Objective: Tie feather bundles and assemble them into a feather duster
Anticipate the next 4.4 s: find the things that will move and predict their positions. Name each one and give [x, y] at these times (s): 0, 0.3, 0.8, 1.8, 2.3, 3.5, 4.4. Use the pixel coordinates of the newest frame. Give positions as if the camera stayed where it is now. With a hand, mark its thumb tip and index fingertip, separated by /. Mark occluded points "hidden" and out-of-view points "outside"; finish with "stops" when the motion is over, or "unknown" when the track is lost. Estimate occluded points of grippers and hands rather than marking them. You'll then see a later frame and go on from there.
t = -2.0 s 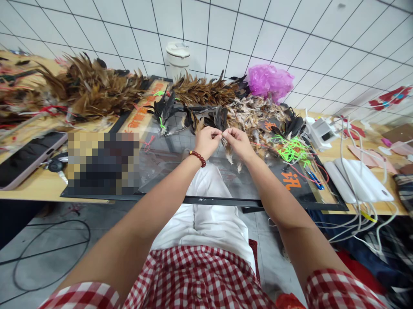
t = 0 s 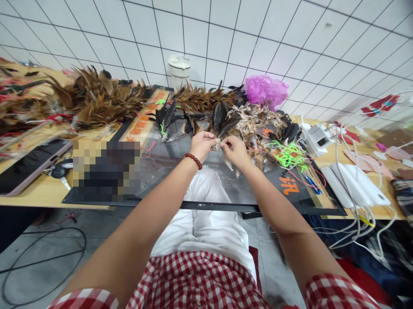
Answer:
black feather bundle with green tie: [221, 123] [216, 111] [197, 114] [167, 118] stops
loose black feathers: hidden hidden hidden hidden hidden [264, 123] [243, 123]
small brown feather bunch: [191, 125] [191, 125] [191, 125] [209, 132] [218, 140] [218, 140] hidden
left hand: [221, 138]/[212, 136] [214, 131]/[208, 127] unknown
right hand: [221, 144]/[222, 146] [224, 139]/[227, 131] [223, 140]/[226, 130] [225, 141]/[224, 134] [231, 137]/[231, 130] [259, 121]/[254, 129] [237, 126]/[236, 129]

